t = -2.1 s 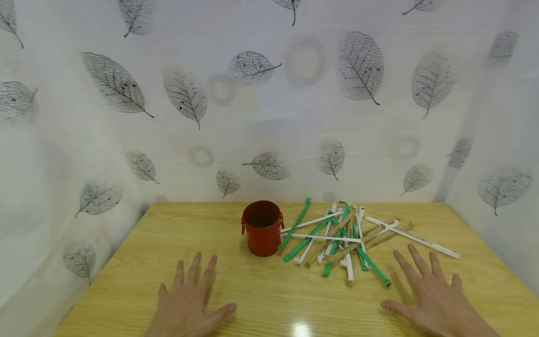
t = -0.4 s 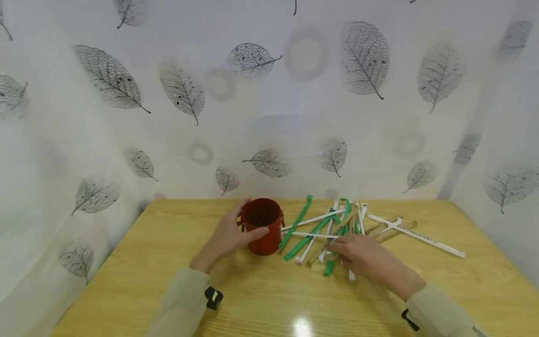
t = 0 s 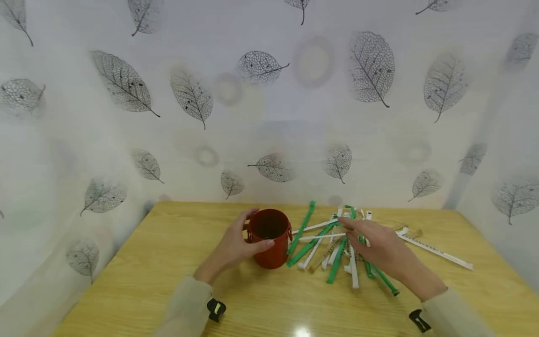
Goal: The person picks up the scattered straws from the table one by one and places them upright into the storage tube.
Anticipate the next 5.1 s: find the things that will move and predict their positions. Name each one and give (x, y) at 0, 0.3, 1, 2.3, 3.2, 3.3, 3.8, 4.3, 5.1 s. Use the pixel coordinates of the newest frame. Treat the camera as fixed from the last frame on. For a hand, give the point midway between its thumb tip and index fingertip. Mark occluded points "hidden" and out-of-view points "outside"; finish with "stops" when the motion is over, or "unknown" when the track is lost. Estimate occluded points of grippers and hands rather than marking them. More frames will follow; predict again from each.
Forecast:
brown paper-wrapped straw: (365, 232) (350, 226) (337, 192) (287, 213) (291, 210) (265, 211) stops
green paper-wrapped straw: (302, 227) (302, 227) (302, 227) (302, 227) (302, 227) (302, 227) (302, 227) (303, 226) (331, 209)
right hand: (340, 231) (359, 208) (346, 163) (286, 193) (300, 198) (307, 198) (316, 234) (299, 244) (329, 204)

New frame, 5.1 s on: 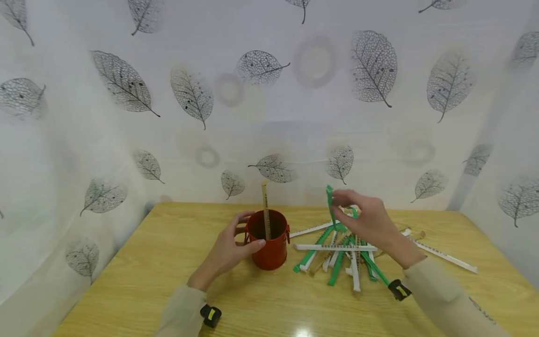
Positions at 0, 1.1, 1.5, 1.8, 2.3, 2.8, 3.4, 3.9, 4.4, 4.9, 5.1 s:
green paper-wrapped straw: (332, 211) (302, 177) (279, 189) (278, 202) (283, 206) (269, 207) stops
white paper-wrapped straw: (336, 248) (336, 248) (336, 248) (336, 248) (336, 248) (336, 248) (310, 249) (319, 227) (331, 209) (318, 187) (308, 184)
right hand: (330, 205) (310, 159) (286, 172) (284, 184) (285, 197) (298, 198) (304, 251) (309, 222) (320, 187) (319, 167) (311, 160)

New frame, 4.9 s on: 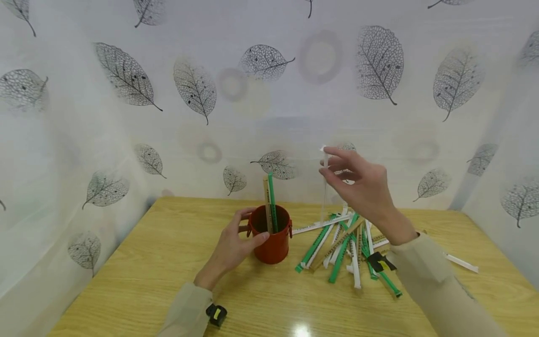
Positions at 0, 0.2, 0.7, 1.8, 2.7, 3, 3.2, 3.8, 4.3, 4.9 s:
white paper-wrapped straw: (325, 185) (315, 182) (289, 184) (285, 204) (263, 229) stops
brown paper-wrapped straw: (336, 243) (336, 243) (336, 243) (336, 243) (336, 243) (333, 241) (336, 240) (332, 219) (329, 199) (295, 182)
right hand: (323, 165) (316, 158) (292, 161) (285, 190) (322, 258) (321, 263) (322, 259) (326, 211) (327, 179) (303, 160)

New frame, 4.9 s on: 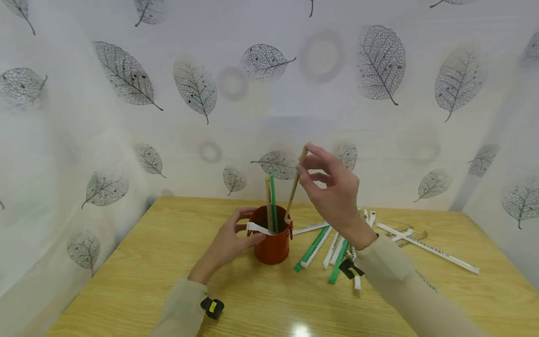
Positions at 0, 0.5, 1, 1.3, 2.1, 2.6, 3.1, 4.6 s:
brown paper-wrapped straw: (296, 183) (287, 202) (285, 211) (285, 211) (283, 205) stops
green paper-wrapped straw: (342, 255) (342, 255) (342, 255) (342, 255) (342, 255) (346, 245) (346, 231) (327, 180)
right hand: (303, 161) (289, 183) (284, 203) (287, 206) (334, 249) (335, 277) (338, 246) (338, 157)

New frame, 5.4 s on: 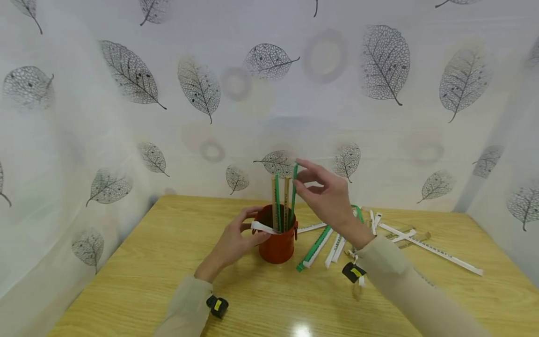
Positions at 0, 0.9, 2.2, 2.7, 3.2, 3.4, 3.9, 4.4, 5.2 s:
brown paper-wrapped straw: hidden hidden (365, 258) (375, 249) (369, 209) (355, 191) (312, 171) (296, 190) (294, 204)
right hand: (295, 173) (305, 191) (367, 219) (375, 206) (376, 170) (363, 155) (319, 141) (299, 167) (299, 193)

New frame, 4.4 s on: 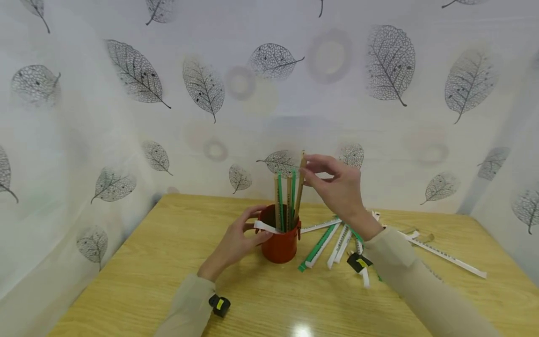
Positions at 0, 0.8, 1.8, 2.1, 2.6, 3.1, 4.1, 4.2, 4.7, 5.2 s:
brown paper-wrapped straw: (300, 190) (297, 204) stops
green paper-wrapped straw: hidden hidden (380, 263) (382, 261) (388, 265) (389, 244) (339, 181) (331, 179) (305, 185) (300, 203)
right hand: (303, 167) (302, 193) (351, 226) (353, 229) (362, 226) (379, 204) (350, 153) (342, 152) (311, 163) (302, 192)

